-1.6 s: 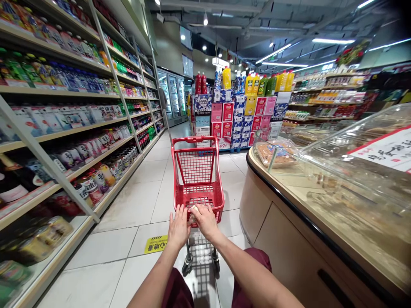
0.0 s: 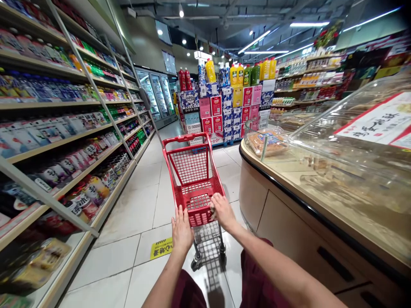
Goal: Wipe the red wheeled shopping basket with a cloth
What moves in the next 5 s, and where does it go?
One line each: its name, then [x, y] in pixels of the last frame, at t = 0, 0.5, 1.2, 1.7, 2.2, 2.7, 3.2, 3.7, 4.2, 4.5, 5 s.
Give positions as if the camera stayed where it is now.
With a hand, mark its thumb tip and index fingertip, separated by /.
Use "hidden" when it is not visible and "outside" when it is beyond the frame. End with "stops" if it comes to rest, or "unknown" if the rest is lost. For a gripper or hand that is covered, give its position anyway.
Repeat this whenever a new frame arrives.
off-white cloth: [213, 207] [202, 207] [218, 203] [208, 203] [200, 204] [200, 204] [222, 200] [215, 200] [209, 204] [210, 206] [205, 205]
left hand: [186, 230]/[186, 210] [189, 229]/[189, 209] [192, 229]/[191, 209] [193, 229]/[191, 209] [193, 229]/[192, 209] [191, 229]/[195, 209] [190, 228]/[192, 209] stops
right hand: [212, 208]/[206, 200] [208, 211]/[201, 202] [217, 207]/[211, 198] [212, 208]/[207, 199] [205, 212]/[200, 203] [206, 209]/[202, 201] [219, 205]/[215, 196] [225, 196]/[218, 190] [216, 207]/[208, 201] [211, 210]/[203, 202] [212, 208]/[203, 200]

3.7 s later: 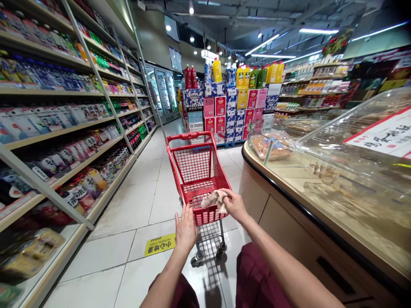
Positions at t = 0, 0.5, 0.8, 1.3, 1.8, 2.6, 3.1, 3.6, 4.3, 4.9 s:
off-white cloth: [216, 200] [209, 204] [209, 206] [205, 205] [219, 200] [218, 199] [204, 203] [207, 207] [225, 200] [207, 203]
right hand: [226, 197]/[219, 191] [215, 208]/[207, 201] [211, 210]/[203, 202] [211, 209]/[203, 200] [220, 206]/[212, 196] [221, 205]/[215, 195] [210, 207]/[205, 204] [213, 210]/[206, 207] [224, 207]/[218, 199] [213, 212]/[207, 204]

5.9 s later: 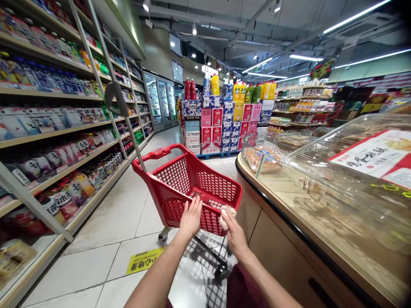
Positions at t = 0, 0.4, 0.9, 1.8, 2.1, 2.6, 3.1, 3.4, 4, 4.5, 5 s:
red wheeled shopping basket: [193, 191] [184, 194] [175, 197] [171, 206] [169, 206] [165, 204] [159, 207] [156, 211] [164, 207] stops
off-white cloth: [227, 216] [224, 204] [204, 199] [168, 205] [156, 206] [180, 201] [173, 202] [190, 202] [215, 198] [202, 202] [211, 201]
left hand: [198, 215]/[203, 201] [180, 212]/[183, 197] [162, 209]/[162, 194] [142, 224]/[147, 205] [111, 223]/[108, 202] [133, 222]/[137, 201] [142, 219]/[146, 205] [135, 224]/[139, 209] [156, 220]/[157, 205] stops
right hand: [231, 224]/[222, 210] [221, 212]/[215, 200] [206, 204]/[200, 195] [169, 211]/[159, 204] [153, 213]/[142, 205] [178, 207]/[169, 200] [179, 206]/[169, 200] [196, 205]/[188, 200] [211, 204]/[203, 197] [202, 210]/[197, 200] [217, 206]/[210, 200]

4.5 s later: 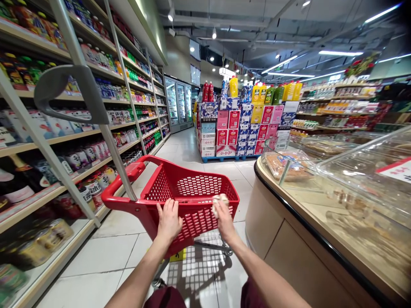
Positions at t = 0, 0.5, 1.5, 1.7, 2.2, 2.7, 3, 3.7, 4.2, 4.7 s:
red wheeled shopping basket: [182, 204] [181, 204] [197, 213] [199, 212] [200, 212] [204, 214] stops
off-white cloth: [220, 204] [228, 203] [243, 212] [224, 212] [226, 211] [202, 213] [174, 211] [158, 220] [172, 234] [169, 245]
left hand: [178, 216]/[178, 202] [176, 218]/[178, 203] [190, 231]/[194, 209] [189, 230]/[194, 209] [173, 228]/[180, 207] [156, 229]/[163, 208] [155, 230]/[160, 210] [145, 244]/[145, 222] [166, 244]/[164, 241] [167, 252]/[169, 245]
right hand: [219, 211]/[214, 201] [235, 209]/[227, 202] [239, 217]/[231, 205] [231, 219]/[222, 207] [220, 215]/[212, 203] [197, 215]/[190, 204] [174, 224]/[166, 214] [157, 236]/[150, 232] [179, 231]/[173, 222] [177, 240]/[169, 231]

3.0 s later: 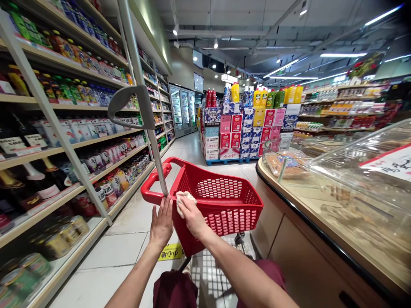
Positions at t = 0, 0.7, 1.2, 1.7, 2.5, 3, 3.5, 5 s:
off-white cloth: [184, 202] [171, 208] [183, 220] [180, 229] [176, 213] [179, 201] [208, 222] [259, 219]
left hand: [168, 218]/[172, 201] [159, 229]/[159, 211] [178, 227]/[176, 226] [178, 234]/[180, 230] [163, 230]/[166, 223] [174, 229]/[178, 220] [194, 230]/[201, 221] [227, 223]/[231, 209]
right hand: [183, 213]/[177, 204] [170, 221]/[164, 218] [188, 217]/[183, 210] [186, 225]/[180, 217] [176, 225]/[169, 223] [185, 218]/[177, 214] [211, 224]/[203, 220] [267, 226]/[256, 215]

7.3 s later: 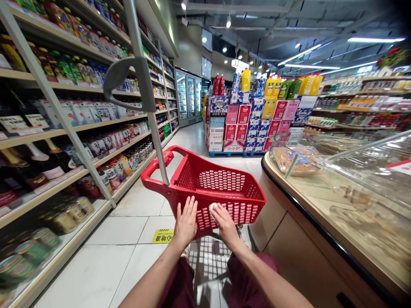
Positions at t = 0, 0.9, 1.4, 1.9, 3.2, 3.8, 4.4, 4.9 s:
off-white cloth: [213, 210] [188, 195] [171, 211] [187, 193] [238, 210] [254, 207] [268, 204] hidden
left hand: [194, 218]/[197, 201] [170, 215]/[170, 195] [159, 215]/[155, 196] [172, 212]/[170, 194] [227, 215]/[231, 198] [238, 215]/[243, 199] [233, 213]/[237, 196] [214, 206]/[217, 191]
right hand: [218, 215]/[209, 207] [194, 208]/[185, 201] [171, 214]/[163, 209] [192, 207]/[184, 201] [243, 214]/[235, 206] [259, 218]/[251, 209] [273, 216]/[265, 204] unknown

